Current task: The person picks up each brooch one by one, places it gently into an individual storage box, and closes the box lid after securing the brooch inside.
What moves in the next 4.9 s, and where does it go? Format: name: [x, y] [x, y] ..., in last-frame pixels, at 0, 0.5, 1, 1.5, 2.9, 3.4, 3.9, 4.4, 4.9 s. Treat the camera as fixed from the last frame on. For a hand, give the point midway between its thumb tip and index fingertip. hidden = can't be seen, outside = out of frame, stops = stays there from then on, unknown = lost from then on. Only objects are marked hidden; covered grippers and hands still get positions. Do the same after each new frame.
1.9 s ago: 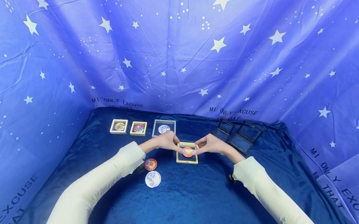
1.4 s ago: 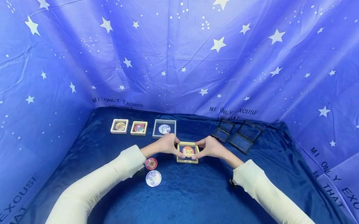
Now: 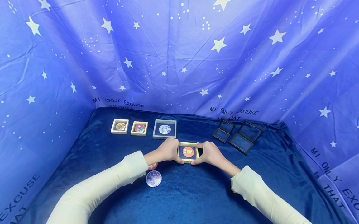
cream display box with orange brooch inside: [188, 152] [188, 153] [188, 153] [188, 153] [188, 153] [189, 152] [188, 146] [192, 135] [191, 131]
left hand: [185, 160] [185, 160] [185, 161] [186, 159] [182, 160] [183, 160] [184, 154] [187, 141] [187, 136]
right hand: [197, 154] [198, 154] [197, 155] [198, 155] [230, 118] [236, 121] stops

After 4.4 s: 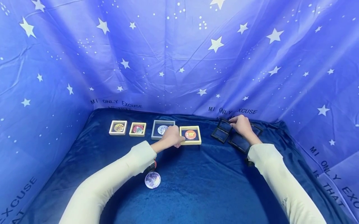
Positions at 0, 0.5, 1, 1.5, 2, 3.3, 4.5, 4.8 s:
small black hinged display box: [222, 132] [222, 132] [222, 132] [222, 132] [222, 131] [199, 140] [188, 153] [187, 153]
left hand: [186, 142] [186, 137] [185, 138] [185, 138] [185, 138] [168, 148] [155, 166] [155, 167]
right hand: [235, 122] [235, 122] [235, 123] [235, 123] [235, 122] [212, 128] [198, 139] [197, 140]

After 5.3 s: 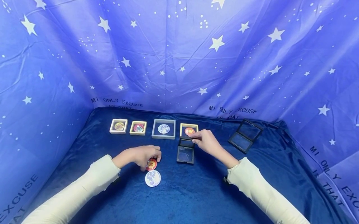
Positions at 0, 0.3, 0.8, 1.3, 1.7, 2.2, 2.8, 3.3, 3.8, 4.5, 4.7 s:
round red brooch with gold design: [151, 164] [152, 164] [153, 163] [155, 162] [159, 160] [165, 157] [175, 154] [179, 154] [182, 155] stops
left hand: [153, 167] [154, 167] [156, 165] [159, 164] [162, 162] [170, 158] [180, 156] [185, 156] [187, 160] stops

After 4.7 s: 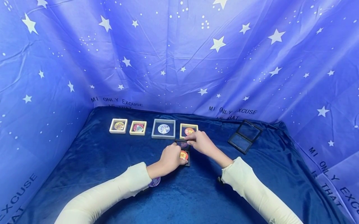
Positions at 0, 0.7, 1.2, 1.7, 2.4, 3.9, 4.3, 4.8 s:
left hand: [188, 160] [187, 160] [188, 150] [185, 136] [182, 141] [183, 142] [183, 146] [183, 150]
right hand: [191, 141] [190, 141] [190, 141] [192, 140] [193, 143] [192, 144] [191, 145] [191, 151]

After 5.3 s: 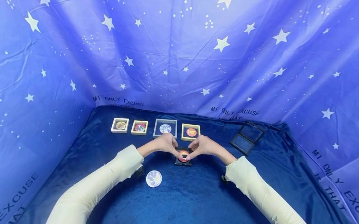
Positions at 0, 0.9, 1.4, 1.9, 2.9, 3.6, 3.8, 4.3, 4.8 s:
left hand: [184, 153] [183, 159] [183, 160] [184, 160] [183, 160] [184, 160] [184, 160] [184, 160] [185, 158]

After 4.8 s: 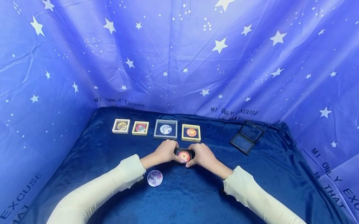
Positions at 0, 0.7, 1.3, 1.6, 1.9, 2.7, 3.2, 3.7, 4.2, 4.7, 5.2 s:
small black hinged display box: [184, 156] [184, 157] [184, 157] [183, 157] [184, 157] [183, 157] [182, 156] [178, 154] [172, 150] [157, 144] [139, 140]
round red brooch with gold design: [184, 157] [184, 157] [184, 157] [184, 157] [184, 157] [184, 157] [182, 156] [178, 154] [172, 151] [158, 144] [140, 140]
left hand: [185, 157] [182, 151] [180, 157] [180, 158] [181, 158] [181, 158] [180, 157] [176, 155] [170, 150] [155, 143] [137, 139]
right hand: [191, 159] [192, 158] [208, 131] [226, 118] [243, 113] [265, 121] [268, 127] [267, 129] stops

